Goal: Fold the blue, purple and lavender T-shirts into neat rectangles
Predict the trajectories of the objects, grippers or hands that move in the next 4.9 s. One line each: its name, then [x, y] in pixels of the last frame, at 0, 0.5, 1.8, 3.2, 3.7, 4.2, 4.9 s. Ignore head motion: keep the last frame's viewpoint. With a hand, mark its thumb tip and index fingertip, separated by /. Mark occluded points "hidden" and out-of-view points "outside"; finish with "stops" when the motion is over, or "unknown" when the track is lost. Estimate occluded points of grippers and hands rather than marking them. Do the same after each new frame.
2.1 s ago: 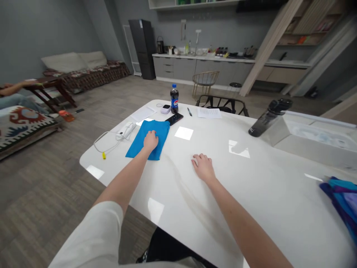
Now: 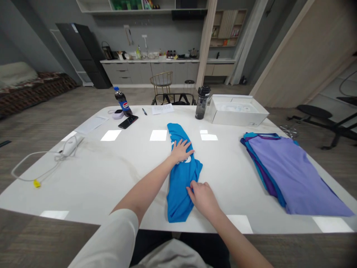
blue T-shirt with white logos: [182, 173] [183, 176] [168, 170] [179, 164] [178, 164] [181, 157] [182, 157]
left hand: [194, 151]/[192, 144] [175, 137]/[174, 139] [115, 151]/[112, 147] [157, 139]/[160, 136] [160, 128]/[159, 124] [161, 117]/[161, 117] [170, 136]/[168, 130]
right hand: [188, 187]/[191, 191] [188, 195]/[194, 201] [165, 153]/[167, 155] [206, 136]/[211, 135] [205, 129]/[207, 130] [204, 123]/[207, 122] [193, 138]/[195, 131]

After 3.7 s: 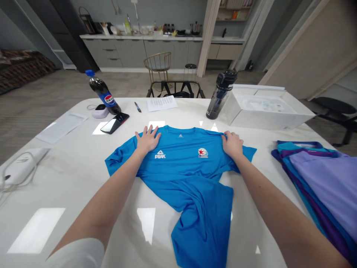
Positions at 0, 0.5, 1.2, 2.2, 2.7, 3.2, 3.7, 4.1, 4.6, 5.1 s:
blue T-shirt with white logos: [185, 180] [189, 170] [191, 173] [194, 173] [188, 219] [171, 225] [181, 219] [190, 230] [187, 226] [189, 208]
left hand: [160, 134]/[158, 127] [161, 117]/[161, 117] [174, 148]/[171, 137] [178, 159]/[181, 150] outside outside outside outside/[167, 267] outside [156, 229]/[151, 200]
right hand: [223, 135]/[224, 135] [222, 126]/[225, 125] [207, 149]/[208, 137] [226, 185]/[228, 183] outside/[200, 263] [209, 257]/[204, 248] outside outside outside [235, 225]/[238, 201]

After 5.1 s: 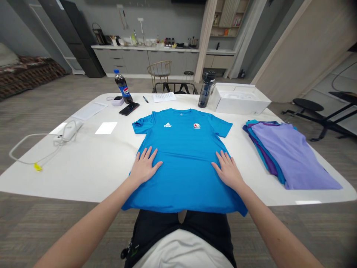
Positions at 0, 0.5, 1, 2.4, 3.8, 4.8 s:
left hand: [162, 163]/[158, 150] [173, 135]/[169, 129] [164, 119]/[161, 116] [162, 111]/[159, 111] [173, 137]/[172, 130] [184, 150]/[184, 140]
right hand: [212, 163]/[216, 153] [194, 138]/[197, 132] [195, 120]/[197, 118] [202, 112]/[204, 111] [193, 134]/[194, 128] [192, 151]/[192, 143]

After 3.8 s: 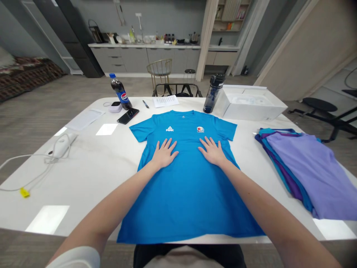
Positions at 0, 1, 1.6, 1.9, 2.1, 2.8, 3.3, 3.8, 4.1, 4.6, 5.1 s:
blue T-shirt with white logos: [187, 167] [188, 172] [195, 164] [193, 162] [195, 160] [177, 164] [175, 161] [177, 163] [178, 168] [181, 171] [178, 173]
left hand: [178, 151]/[176, 141] [191, 168]/[190, 154] [204, 116]/[206, 114] [205, 114]/[205, 113] [204, 114]/[205, 114] [181, 123]/[175, 124] [172, 116]/[171, 118] [180, 136]/[178, 128] unknown
right hand: [200, 147]/[201, 138] [201, 169]/[199, 158] [232, 124]/[234, 122] [233, 126]/[235, 126] [235, 121]/[237, 126] [197, 115]/[194, 110] [197, 110]/[197, 110] [187, 130]/[188, 124] [194, 148]/[193, 140] [199, 160]/[200, 150] [207, 173]/[211, 170]

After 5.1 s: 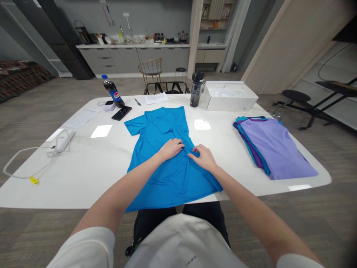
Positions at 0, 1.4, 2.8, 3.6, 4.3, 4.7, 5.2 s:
blue T-shirt with white logos: [167, 156] [161, 157] [162, 152] [161, 144] [170, 147] [170, 149] [170, 145]
left hand: [182, 149]/[184, 147] [170, 192]/[175, 189] [143, 138]/[145, 136] [126, 118]/[126, 122] [169, 109]/[169, 108] [164, 112]/[165, 109] [159, 104]/[159, 104]
right hand: [190, 153]/[193, 151] [191, 206]/[189, 196] [168, 142]/[167, 142] [148, 112]/[147, 112] [180, 109]/[182, 113] [180, 121]/[183, 121] [184, 108]/[185, 114]

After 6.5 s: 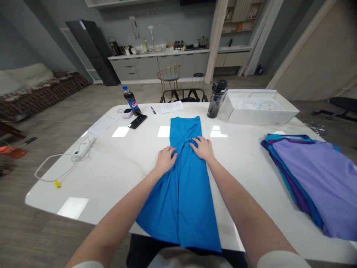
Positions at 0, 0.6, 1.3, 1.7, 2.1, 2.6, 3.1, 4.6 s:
blue T-shirt with white logos: [184, 179] [182, 176] [182, 187] [186, 183] [186, 180] [185, 183] [187, 177] [187, 169]
left hand: [175, 153]/[177, 150] [160, 183]/[160, 179] [165, 231]/[166, 227] [196, 249]/[195, 244] [171, 223]/[178, 219] [158, 239]/[173, 243] [166, 239]/[172, 240] [174, 183]/[174, 166]
right hand: [190, 144]/[191, 139] [170, 171]/[167, 169] [185, 177]/[182, 172] [197, 194]/[192, 189] [199, 221]/[196, 218] [205, 236]/[197, 237] [220, 246]/[203, 243] [198, 178]/[204, 178]

